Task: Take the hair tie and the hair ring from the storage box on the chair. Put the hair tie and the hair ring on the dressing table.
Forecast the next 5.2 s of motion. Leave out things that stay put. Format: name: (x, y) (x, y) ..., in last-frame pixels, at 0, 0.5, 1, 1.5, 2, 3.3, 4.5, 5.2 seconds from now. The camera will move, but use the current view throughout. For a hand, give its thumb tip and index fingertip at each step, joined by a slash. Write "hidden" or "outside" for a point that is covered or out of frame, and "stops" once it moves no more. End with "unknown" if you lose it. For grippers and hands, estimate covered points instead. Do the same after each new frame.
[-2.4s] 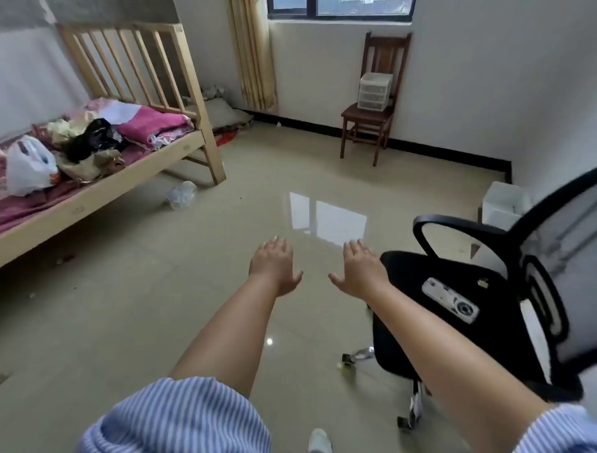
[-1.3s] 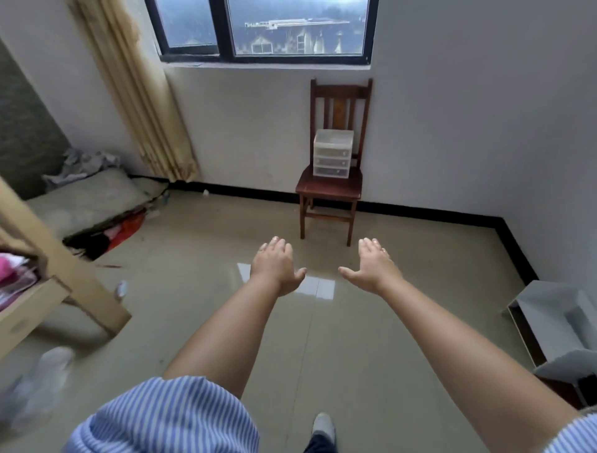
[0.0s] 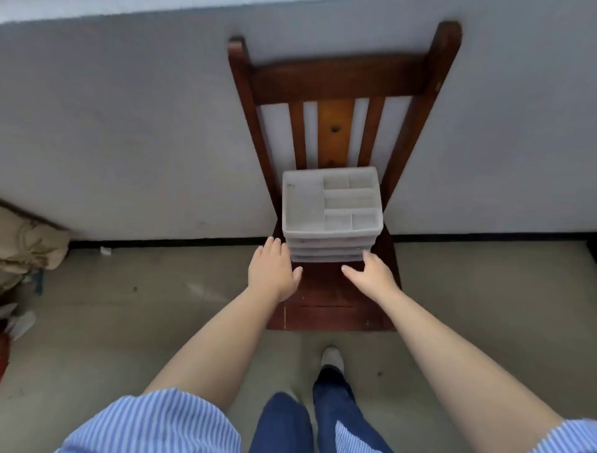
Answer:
clear plastic drawer: (328, 257) (331, 249) (336, 273) (331, 267) (331, 267) hidden hidden hidden
grey-white scrunchie: hidden hidden (307, 266) (313, 267) (315, 261) outside hidden hidden
yellow hair tie: hidden hidden (356, 259) (357, 255) (346, 281) outside hidden hidden
left hand: (299, 263)/(283, 242) (287, 241)/(290, 222) (290, 256)/(299, 236) (312, 276)/(308, 264) (307, 262)/(305, 262) outside unknown
right hand: (341, 266)/(358, 251) (329, 249)/(336, 239) (335, 308)/(336, 289) (360, 268)/(353, 263) (348, 291)/(347, 288) outside unknown

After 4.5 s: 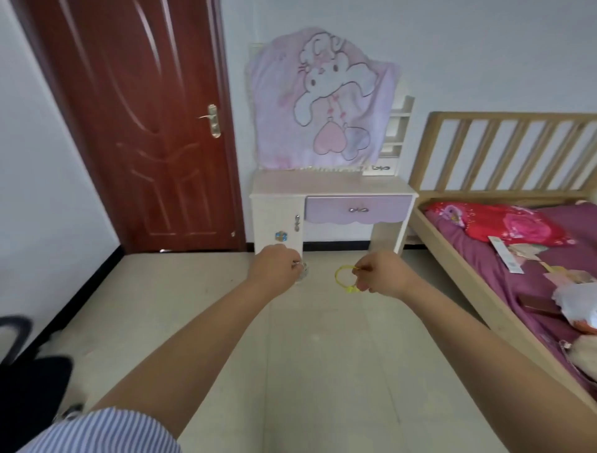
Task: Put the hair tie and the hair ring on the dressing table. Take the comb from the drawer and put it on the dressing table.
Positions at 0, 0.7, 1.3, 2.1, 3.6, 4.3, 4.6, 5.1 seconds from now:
grey-white scrunchie: (301, 270) (289, 187) (268, 178) (266, 184) stops
yellow hair tie: (348, 278) (315, 179) (279, 178) (285, 182) stops
teal wide-tooth comb: hidden hidden hidden hidden (336, 212) (331, 222) (330, 202) (315, 178)
teal rat-tail comb: hidden hidden hidden hidden (351, 209) (350, 217) (343, 207) (330, 174)
left hand: (296, 262)/(297, 265) (287, 180)/(284, 184) (267, 175)/(265, 179) (289, 187)/(286, 189) (337, 223)/(332, 222) (333, 222)/(333, 225) (326, 213)/(328, 205) (307, 185)/(312, 180)
right hand: (360, 275)/(358, 284) (317, 176)/(319, 180) (285, 177)/(281, 177) (300, 191)/(299, 189) (361, 221)/(360, 225) (355, 219)/(352, 219) (347, 209)/(347, 209) (326, 173)/(324, 173)

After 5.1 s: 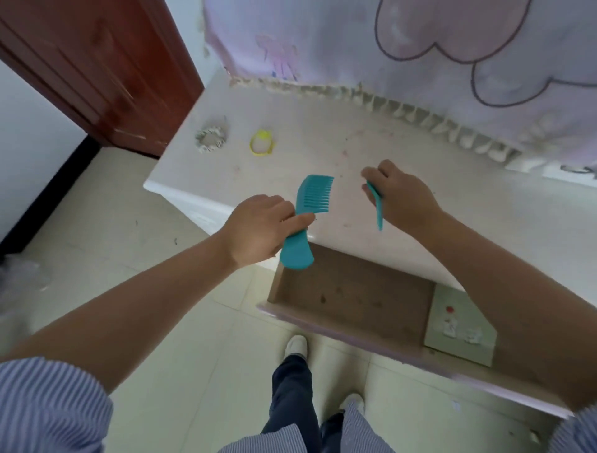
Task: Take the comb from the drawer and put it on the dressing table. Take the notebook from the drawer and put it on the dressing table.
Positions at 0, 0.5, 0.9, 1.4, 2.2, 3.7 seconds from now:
wooden drawer with lilac front: (410, 327) (410, 327) (410, 327) (410, 327) (410, 327) (431, 310)
teal wide-tooth comb: (306, 220) (318, 182) stops
teal rat-tail comb: (377, 203) (344, 191) (349, 190) stops
green cartoon notebook: (462, 327) (462, 327) (462, 327) (467, 326) (402, 328) (424, 212)
left hand: (263, 245)/(290, 225) (287, 216)/(297, 193) (355, 250)/(365, 242) (441, 334)/(437, 333) (362, 349)/(363, 333) (386, 311)/(374, 261)
right hand: (368, 187)/(367, 175) (346, 182)/(342, 160) (418, 251)/(413, 239) (472, 342)/(478, 341) (431, 354)/(429, 348) (468, 341)/(502, 278)

